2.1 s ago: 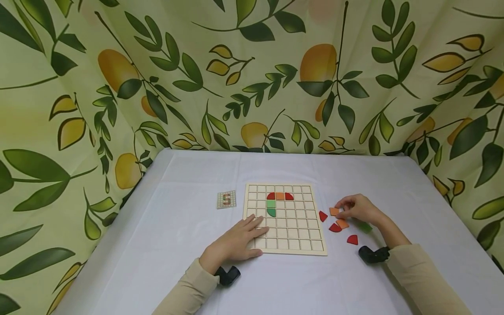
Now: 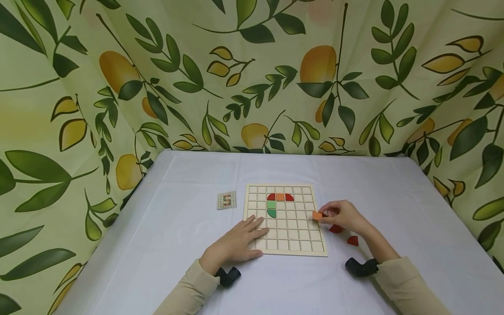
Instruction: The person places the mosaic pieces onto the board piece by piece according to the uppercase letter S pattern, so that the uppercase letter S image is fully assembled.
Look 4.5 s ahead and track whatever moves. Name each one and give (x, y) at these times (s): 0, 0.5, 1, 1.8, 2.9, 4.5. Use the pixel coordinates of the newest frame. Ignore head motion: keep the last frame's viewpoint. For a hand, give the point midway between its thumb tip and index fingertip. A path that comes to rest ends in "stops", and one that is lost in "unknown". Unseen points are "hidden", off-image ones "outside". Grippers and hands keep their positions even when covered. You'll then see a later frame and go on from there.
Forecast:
orange square tile: (317, 215) (311, 216) (305, 216) (295, 217) (286, 214) (281, 213)
right hand: (323, 220) (317, 221) (311, 221) (300, 221) (290, 218) (286, 216)

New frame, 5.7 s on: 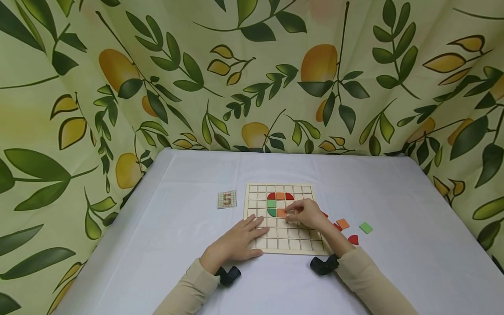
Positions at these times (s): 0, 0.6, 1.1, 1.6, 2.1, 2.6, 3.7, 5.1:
right hand: (288, 217) (295, 221) (299, 223) (308, 224) (316, 226) (325, 229) (340, 232) (340, 233)

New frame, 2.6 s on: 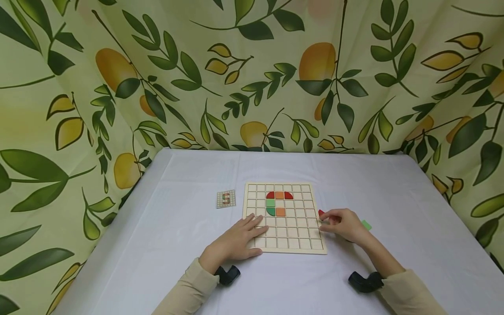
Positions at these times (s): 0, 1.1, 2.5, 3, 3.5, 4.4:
red quarter-circle tile: hidden (334, 226) (332, 225) (329, 224) (330, 224) (323, 217)
right hand: (324, 228) (339, 230) (339, 232) (335, 230) (335, 230) (327, 222)

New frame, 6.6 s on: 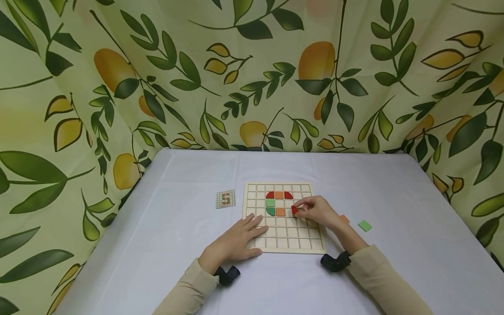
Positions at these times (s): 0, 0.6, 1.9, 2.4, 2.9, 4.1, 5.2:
right hand: (298, 213) (294, 213) (292, 214) (296, 217) (304, 222) (343, 226) (369, 228)

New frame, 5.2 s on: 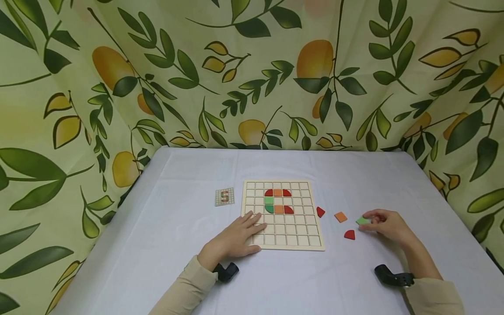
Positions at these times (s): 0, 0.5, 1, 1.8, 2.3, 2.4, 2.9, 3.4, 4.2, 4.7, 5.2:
light green square tile: (363, 220) (362, 222) (361, 221) (349, 216) (338, 215) (337, 215) (326, 214) (319, 214) (308, 216) (304, 217) (298, 218)
right hand: (366, 225) (371, 229) (371, 228) (357, 221) (345, 220) (343, 220) (334, 219) (326, 219) (315, 221) (310, 221) (304, 222)

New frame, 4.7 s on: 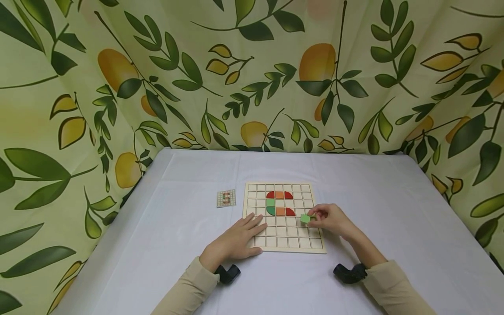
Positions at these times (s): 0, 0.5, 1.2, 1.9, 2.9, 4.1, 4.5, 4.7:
light green square tile: (306, 219) (300, 220) (296, 221) (292, 221) stops
right hand: (312, 223) (306, 224) (301, 226) (298, 224) (297, 224) (319, 220) (327, 222) (330, 224)

